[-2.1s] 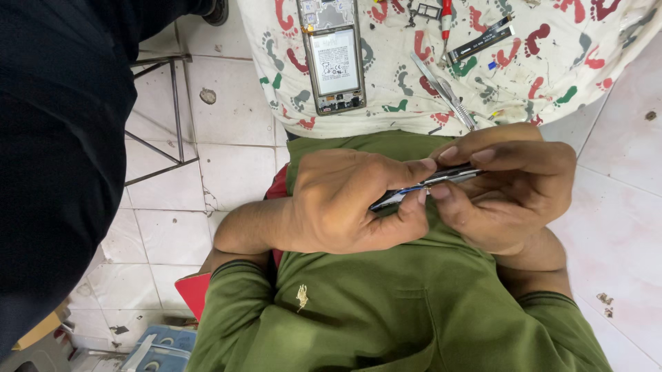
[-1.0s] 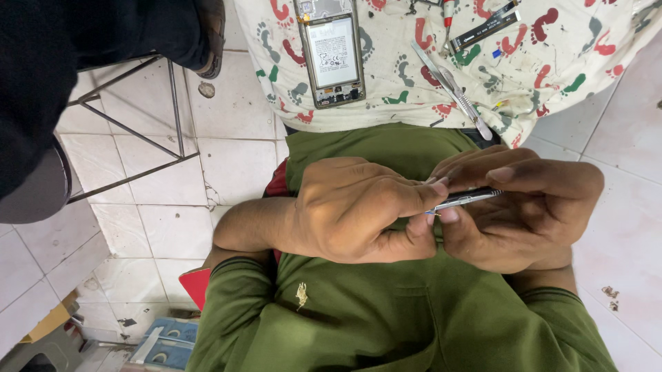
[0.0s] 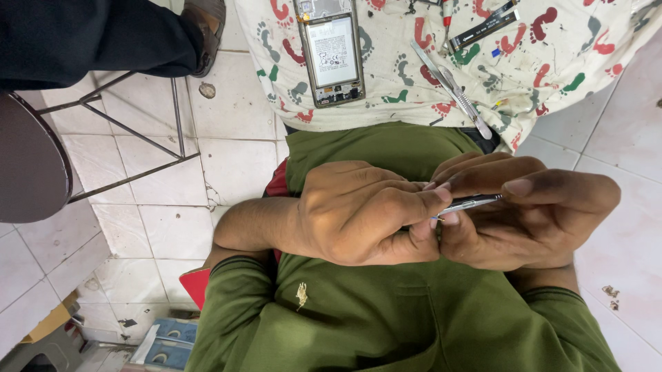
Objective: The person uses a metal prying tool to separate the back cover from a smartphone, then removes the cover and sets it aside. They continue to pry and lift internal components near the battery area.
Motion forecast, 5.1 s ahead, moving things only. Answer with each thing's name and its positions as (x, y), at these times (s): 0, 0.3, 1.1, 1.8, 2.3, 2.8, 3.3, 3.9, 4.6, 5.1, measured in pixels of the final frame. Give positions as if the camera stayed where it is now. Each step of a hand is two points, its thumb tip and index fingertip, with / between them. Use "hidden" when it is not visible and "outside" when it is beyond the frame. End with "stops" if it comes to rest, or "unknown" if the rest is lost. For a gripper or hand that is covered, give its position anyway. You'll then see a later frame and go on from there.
black smartphone with open back: (455, 205) (450, 194) (447, 199) (452, 210) (458, 219) (457, 215) (454, 234) (443, 163) (437, 179) (436, 194)
left hand: (430, 198)/(432, 195) (436, 195)/(424, 190) (426, 209)/(418, 192) (426, 214)/(428, 203) (428, 221)/(428, 207) (432, 219)/(429, 206) (448, 239)/(441, 210) (425, 170)/(421, 137) (424, 190)/(409, 167) (424, 205)/(417, 185)
right hand: (446, 206)/(523, 182) (442, 195)/(523, 167) (444, 216)/(484, 170) (439, 218)/(499, 153) (445, 216)/(504, 155) (440, 209)/(515, 168) (449, 223)/(504, 184) (442, 154)/(491, 98) (435, 166)/(510, 120) (437, 191)/(506, 140)

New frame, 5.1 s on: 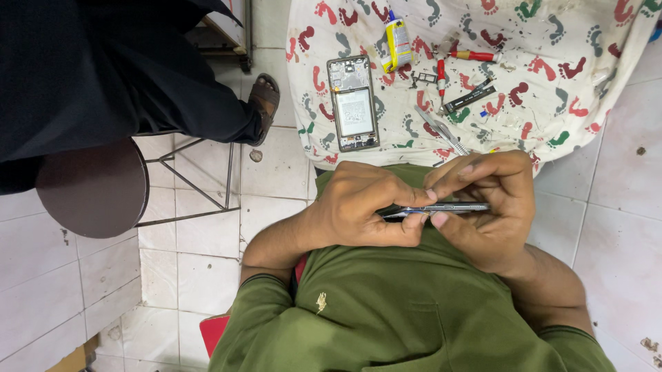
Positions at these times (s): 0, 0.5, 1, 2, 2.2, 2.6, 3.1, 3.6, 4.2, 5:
black smartphone with open back: (432, 209) (440, 218) (437, 218) (422, 203) (419, 204) (420, 206) (419, 209) (418, 207) (416, 208) (415, 213)
left hand: (425, 217)/(417, 199) (424, 223)/(419, 212) (419, 226)/(411, 213) (399, 207)/(395, 190) (397, 208)/(397, 191) (398, 209)/(399, 193) (400, 212)/(401, 195) stops
right hand: (435, 210)/(475, 172) (427, 223)/(461, 179) (432, 222)/(472, 184) (417, 213)/(446, 183) (416, 216)/(443, 181) (417, 220)/(445, 178) (417, 225)/(440, 182) (418, 223)/(443, 180) (415, 228)/(439, 183) (416, 228)/(442, 187)

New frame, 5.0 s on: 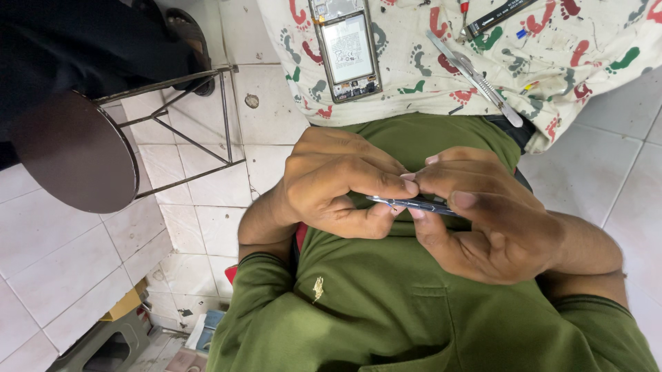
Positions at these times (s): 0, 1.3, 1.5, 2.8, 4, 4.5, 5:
black smartphone with open back: (417, 205) (425, 158) (421, 157) (426, 156) (426, 150) (422, 152) (416, 154)
left hand: (402, 199)/(399, 182) (400, 158)/(419, 95) (395, 146)/(421, 92) (401, 152)/(428, 115) (377, 168)/(402, 90) (384, 147)/(408, 98) (388, 135)/(407, 106)
right hand: (421, 215)/(452, 180) (436, 150)/(433, 143) (439, 146)/(435, 150) (442, 153)/(460, 168) (447, 126)/(478, 129) (440, 126)/(454, 131) (437, 125)/(448, 139)

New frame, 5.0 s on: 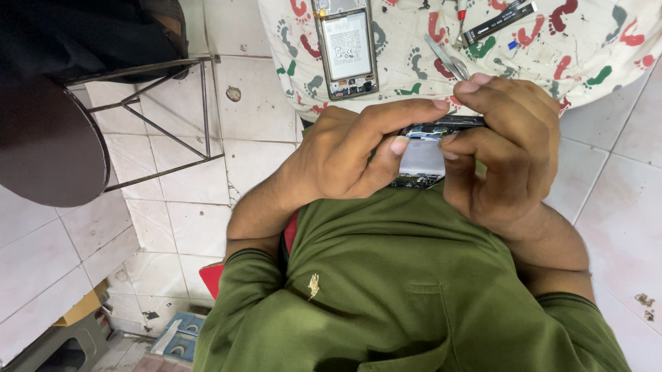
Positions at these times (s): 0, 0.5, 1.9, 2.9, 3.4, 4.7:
black smartphone with open back: (428, 151) (424, 153) (424, 151) (425, 152) (426, 155) (453, 176)
left hand: (401, 132)/(423, 104) (395, 137)/(418, 113) (411, 147)/(416, 117) (416, 155)/(418, 125) (419, 160)/(413, 134) (418, 169)/(424, 170)
right hand: (449, 124)/(461, 138) (442, 133)/(452, 145) (442, 133)/(453, 147) (425, 155)/(451, 152) (433, 164)/(479, 148) (437, 186)/(513, 158)

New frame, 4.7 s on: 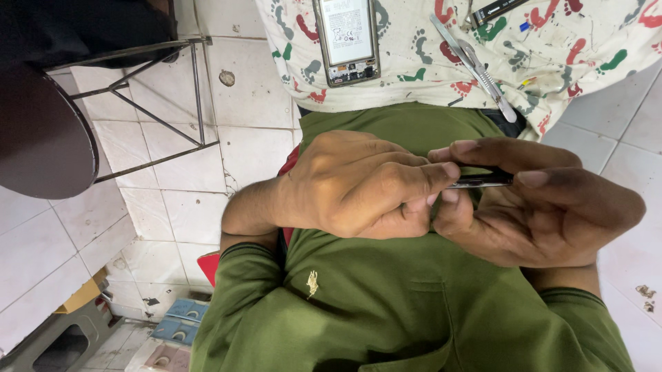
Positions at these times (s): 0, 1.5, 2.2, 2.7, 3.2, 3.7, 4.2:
black smartphone with open back: (463, 180) (463, 206) (456, 203) (453, 216) (455, 222) (459, 227) (460, 220)
left hand: (425, 171)/(433, 173) (430, 202)/(417, 198) (433, 205)/(414, 198) (427, 215)/(429, 204) (432, 236)/(433, 208) (429, 244)/(437, 208) (432, 217)/(437, 208)
right hand: (444, 187)/(531, 162) (479, 248)/(472, 188) (430, 222)/(498, 208) (426, 231)/(519, 239) (422, 229)/(512, 237) (428, 241)/(506, 243) (427, 241)/(489, 232)

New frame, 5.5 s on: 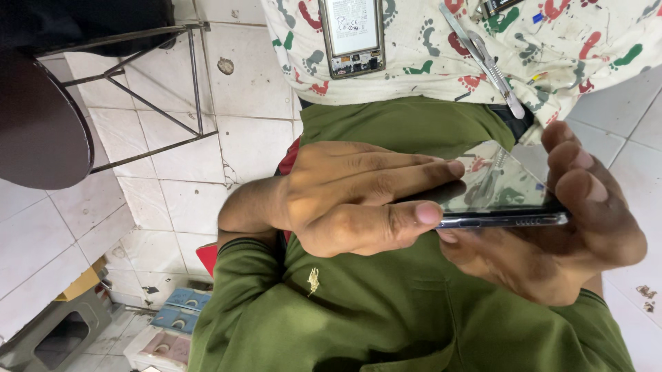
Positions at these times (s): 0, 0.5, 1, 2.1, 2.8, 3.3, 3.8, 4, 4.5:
black smartphone with open back: (482, 190) (486, 189) (486, 193) (479, 194) (479, 191) (478, 191) (476, 168) (477, 150) (468, 144)
left hand: (430, 209)/(426, 196) (436, 219)/(435, 211) (429, 226)/(443, 216) (436, 212)/(426, 193) (442, 207)/(431, 196) (437, 215)/(431, 187) (443, 187)/(445, 150) (428, 160)/(446, 125) (417, 142)/(438, 117)
right hand: (458, 207)/(467, 224) (454, 211)/(490, 198) (434, 193)/(490, 169) (448, 216)/(509, 234) (499, 227)/(538, 231) (499, 219)/(524, 210) (468, 175)/(540, 108) (476, 158)/(590, 132) (473, 152)/(579, 118)

